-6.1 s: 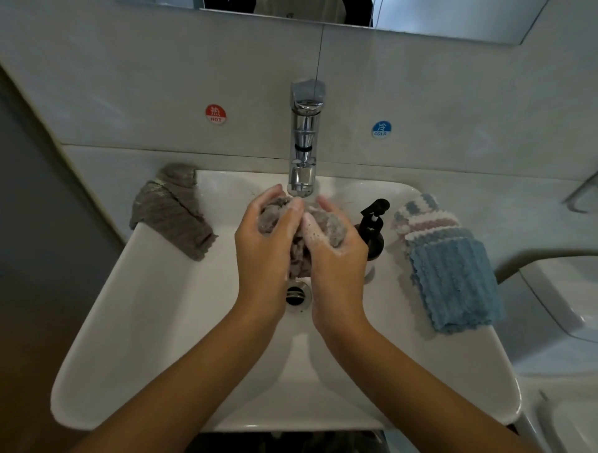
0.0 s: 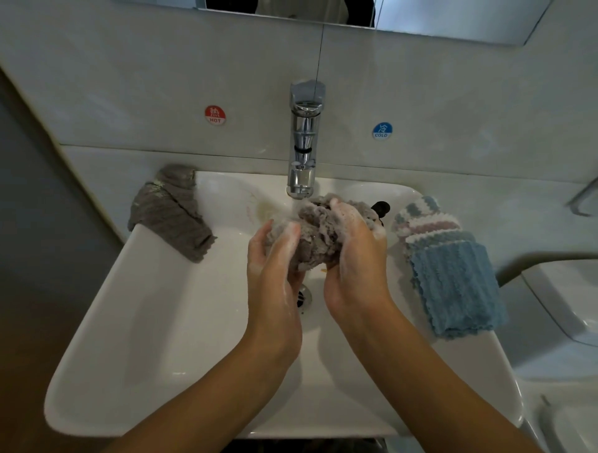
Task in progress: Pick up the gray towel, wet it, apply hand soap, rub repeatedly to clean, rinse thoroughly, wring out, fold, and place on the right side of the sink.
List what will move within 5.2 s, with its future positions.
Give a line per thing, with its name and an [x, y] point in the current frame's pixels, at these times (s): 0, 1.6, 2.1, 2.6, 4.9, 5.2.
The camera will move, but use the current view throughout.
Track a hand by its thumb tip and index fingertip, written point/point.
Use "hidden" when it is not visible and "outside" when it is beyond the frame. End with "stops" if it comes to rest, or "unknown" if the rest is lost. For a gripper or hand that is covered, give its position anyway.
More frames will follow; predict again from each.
gray towel: [318, 234] [309, 224] [309, 233] [303, 249] hidden [293, 230]
left hand: [298, 232]/[287, 214] [309, 226]/[330, 230] [299, 230]/[319, 232] [293, 226]/[302, 216] unknown
right hand: [325, 202]/[326, 199] [309, 218]/[301, 217] unknown

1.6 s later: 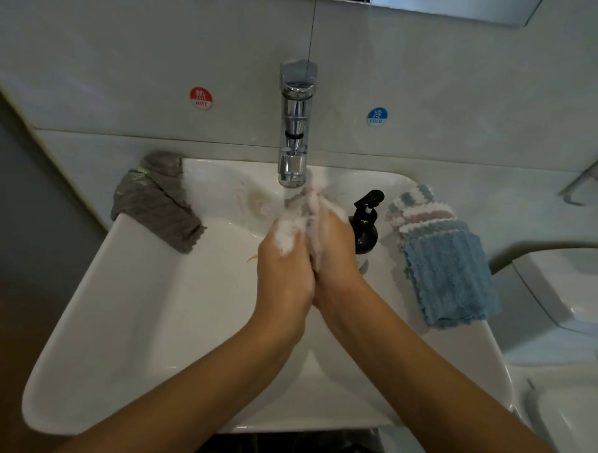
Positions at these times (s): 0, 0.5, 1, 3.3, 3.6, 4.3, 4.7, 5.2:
gray towel: [301, 213] [300, 223] [294, 239] hidden [285, 219] [277, 218] [281, 219] [287, 231]
left hand: [300, 215]/[322, 219] [290, 220]/[311, 221] [284, 215]/[294, 205] unknown

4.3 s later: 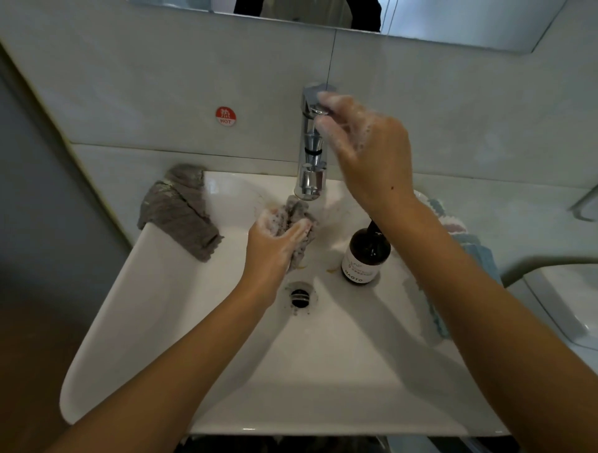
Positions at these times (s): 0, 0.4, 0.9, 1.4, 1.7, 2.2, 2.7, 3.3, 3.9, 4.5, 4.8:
gray towel: [295, 229] [299, 230] [304, 241] [302, 241] [281, 223] [300, 224] [318, 225] [305, 231] [299, 249] [306, 257] [310, 259]
left hand: [309, 219]/[301, 208] [311, 220]/[303, 214] [321, 232]/[311, 223] [319, 234]/[313, 241] [284, 216]/[292, 224] [302, 208]/[314, 231] [323, 209]/[311, 216] [294, 210]/[284, 196] [295, 202]/[300, 220] [311, 213]/[315, 219] [311, 223]/[314, 223]
right hand: [321, 107]/[321, 89] [317, 82]/[321, 81] [314, 79]/[322, 75] [329, 172]/[314, 166] [279, 221]/[272, 211] [307, 209]/[291, 225] [318, 209]/[313, 218] [314, 209]/[311, 208] [307, 214]/[298, 213] [301, 206]/[295, 215] [311, 214]/[306, 218]

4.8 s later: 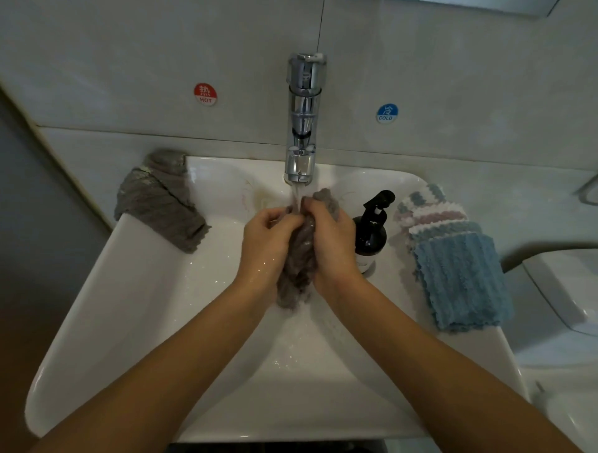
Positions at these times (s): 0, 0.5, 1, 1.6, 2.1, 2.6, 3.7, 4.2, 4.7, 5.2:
gray towel: [300, 250] [309, 230] [287, 213] [282, 211] [293, 220] [297, 224] hidden [289, 239] [294, 223] [290, 220]
left hand: [300, 213]/[304, 212] [305, 203]/[317, 218] [291, 203]/[282, 180] [295, 191]/[299, 207] [292, 193]/[293, 201] [290, 216]/[281, 180] [295, 213]/[298, 238] [275, 202]/[282, 205] [286, 204]/[286, 191] [289, 199]/[271, 182]
right hand: [301, 202]/[295, 206] [307, 199]/[303, 194] [286, 205]/[284, 195] [299, 190]/[279, 206] [302, 201]/[292, 208] [305, 208]/[312, 200] [304, 208]/[293, 234] [290, 230]/[290, 202] [293, 208]/[316, 184] [307, 194]/[296, 195]

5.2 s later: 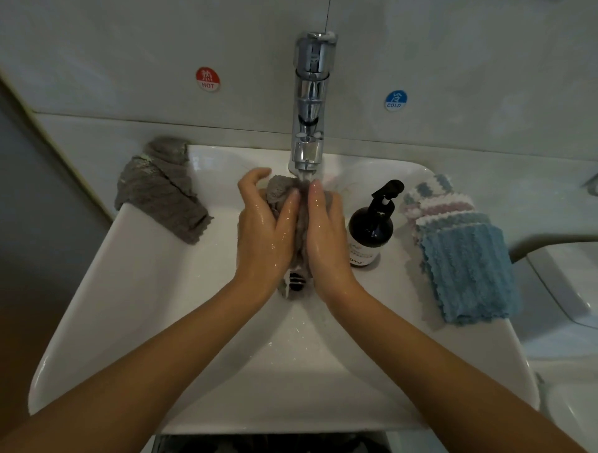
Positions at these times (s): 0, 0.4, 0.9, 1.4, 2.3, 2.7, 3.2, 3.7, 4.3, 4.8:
gray towel: [295, 210] [291, 203] [278, 203] [288, 212] [302, 211] [299, 200] [299, 207] [299, 214] [301, 218] [308, 220]
left hand: [294, 188]/[276, 170] [306, 187]/[307, 196] [286, 194]/[299, 218] [283, 194]/[290, 183] [287, 189]/[286, 181] [306, 181]/[307, 196] [300, 188]/[318, 215] [291, 181]/[294, 192] [286, 177]/[293, 206] [301, 191]/[306, 199]
right hand: [313, 183]/[302, 185] [313, 187]/[291, 201] [303, 201]/[290, 212] [291, 195]/[293, 186] [310, 193]/[323, 182] [316, 187]/[300, 190] [308, 193]/[296, 213] [308, 184]/[307, 186] [318, 193]/[310, 192] [319, 183]/[315, 193]

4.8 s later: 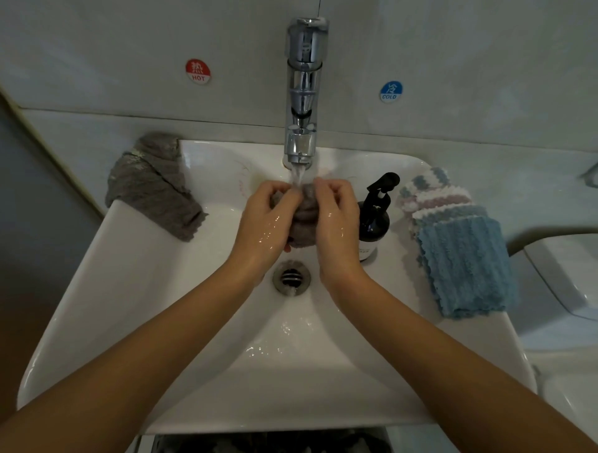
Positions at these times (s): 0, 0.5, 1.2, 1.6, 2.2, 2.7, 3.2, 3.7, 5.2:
gray towel: [303, 215] [292, 201] [298, 215] [296, 214] [293, 212] [300, 206] [293, 204] hidden [301, 206]
left hand: [295, 185]/[300, 193] [295, 215]/[282, 165] [289, 200]/[298, 185] [290, 181]/[309, 215] [285, 177]/[290, 191] [281, 174]/[297, 192] [285, 170]/[291, 194] [281, 178]/[304, 195] [285, 177]/[290, 183]
right hand: [314, 177]/[310, 187] [308, 182]/[301, 178] [307, 176]/[293, 191] [302, 179]/[283, 208] [299, 179]/[288, 193] [295, 182]/[296, 184] [283, 193]/[280, 188] [294, 177]/[281, 197] [321, 191]/[311, 172]

